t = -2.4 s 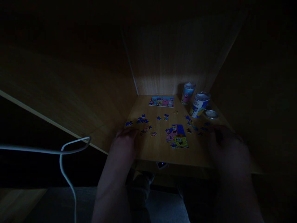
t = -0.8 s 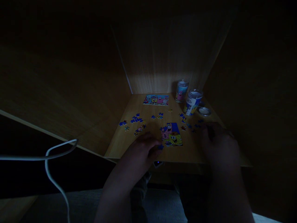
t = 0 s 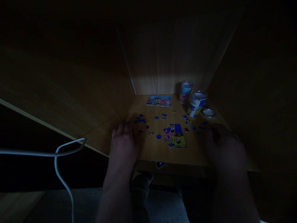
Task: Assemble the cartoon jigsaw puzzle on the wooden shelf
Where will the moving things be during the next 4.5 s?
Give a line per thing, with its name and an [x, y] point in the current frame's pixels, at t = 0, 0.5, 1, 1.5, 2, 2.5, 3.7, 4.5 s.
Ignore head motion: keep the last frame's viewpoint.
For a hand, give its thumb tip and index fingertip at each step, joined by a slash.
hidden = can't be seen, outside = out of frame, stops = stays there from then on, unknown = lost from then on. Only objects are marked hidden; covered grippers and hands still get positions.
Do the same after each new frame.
left hand: [133, 132]/[134, 124] [127, 142]/[130, 135] [142, 133]/[137, 124] [148, 130]/[140, 123] [149, 131]/[143, 122] [152, 132]/[149, 122] [151, 131]/[145, 122] [144, 130]/[146, 123]
right hand: [208, 130]/[208, 128] [208, 130]/[208, 129] [208, 131]/[208, 129] [208, 130]/[208, 129] [213, 132]/[210, 127] [224, 137]/[235, 121] [246, 137]/[256, 130] [230, 132]/[227, 126]

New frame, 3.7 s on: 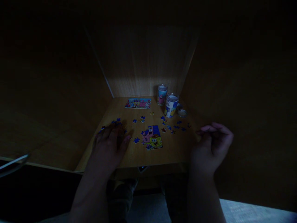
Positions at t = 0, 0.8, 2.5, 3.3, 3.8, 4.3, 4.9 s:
left hand: [128, 136]/[122, 128] [119, 136]/[122, 129] unknown
right hand: [206, 134]/[212, 127] [196, 131]/[194, 125] [179, 127]/[178, 126] [166, 134]/[168, 135] [167, 133]/[166, 133] stops

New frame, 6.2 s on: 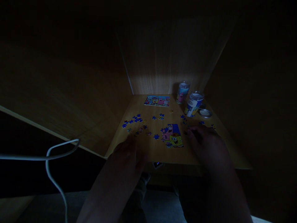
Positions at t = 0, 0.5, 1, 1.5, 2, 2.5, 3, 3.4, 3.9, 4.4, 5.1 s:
left hand: [141, 154]/[139, 142] [138, 148]/[137, 142] [147, 141]/[141, 127] [158, 138]/[149, 123] [165, 138]/[159, 121] [162, 130]/[160, 119] [147, 129]/[149, 116] [160, 128]/[160, 116] [162, 128]/[164, 117] [164, 128]/[165, 118] [165, 128]/[167, 117]
right hand: [188, 132]/[187, 131] [188, 132]/[188, 132] [188, 132]/[188, 132] [188, 132]/[188, 131] [194, 131]/[191, 128] [199, 128]/[194, 125] [199, 128]/[195, 125] [201, 128]/[197, 124] [200, 129]/[196, 124] [199, 128]/[195, 125] [198, 128]/[194, 126]

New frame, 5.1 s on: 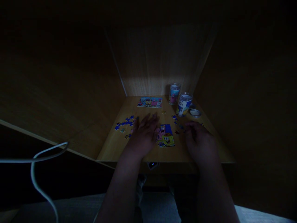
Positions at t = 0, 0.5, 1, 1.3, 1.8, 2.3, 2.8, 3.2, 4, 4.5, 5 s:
left hand: [157, 129]/[159, 118] [147, 127]/[151, 120] [143, 128]/[147, 130] [141, 128]/[143, 128] [151, 125]/[153, 123] [153, 125]/[157, 125] [152, 126]/[157, 125] [151, 125]/[156, 124] [150, 130]/[157, 131] [150, 127]/[155, 127] [151, 133]/[157, 134]
right hand: [187, 128]/[184, 126] [187, 128]/[184, 126] [187, 128]/[183, 126] [187, 128]/[183, 127] [186, 128]/[183, 127] [186, 128]/[182, 127] [185, 129]/[182, 128] [185, 129]/[182, 127] [185, 129]/[182, 127] [201, 130]/[197, 122] [199, 132]/[193, 125]

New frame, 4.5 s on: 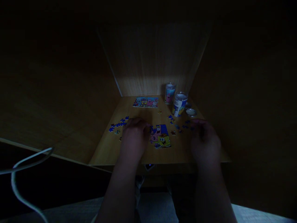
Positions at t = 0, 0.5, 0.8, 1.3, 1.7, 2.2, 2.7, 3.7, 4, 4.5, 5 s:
pink jigsaw piece: hidden hidden hidden hidden hidden hidden hidden hidden hidden [130, 142] [147, 147]
left hand: [146, 128]/[150, 128] [147, 135]/[152, 135] [137, 137]/[143, 135] [140, 137]/[146, 138] [136, 137]/[143, 137] [106, 146]/[115, 136] [124, 139]/[129, 137] [126, 134]/[125, 134] [122, 136]/[123, 135] [126, 143]/[129, 144] [144, 148]/[146, 148]
right hand: [197, 130]/[193, 122] [195, 132]/[189, 125] [183, 131]/[184, 131] [181, 131]/[184, 133] [186, 130]/[187, 129] [187, 131]/[188, 129] [186, 130]/[187, 128] stops

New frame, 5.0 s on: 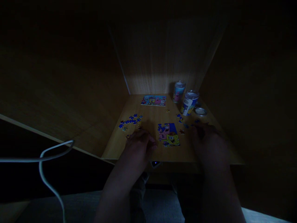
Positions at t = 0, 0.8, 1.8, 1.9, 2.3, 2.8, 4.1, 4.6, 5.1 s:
pink jigsaw piece: [155, 144] [161, 142] stops
dark multicolored jigsaw piece: [129, 137] [129, 137] [129, 137] hidden hidden hidden [144, 144] [149, 145] [149, 140]
left hand: [153, 144]/[155, 145] [158, 146]/[160, 145] [157, 141]/[160, 142] [147, 137]/[152, 137] [131, 135]/[134, 135] [134, 135]/[138, 135] [141, 144]/[143, 145] [145, 146]/[147, 148] [147, 142]/[152, 139]

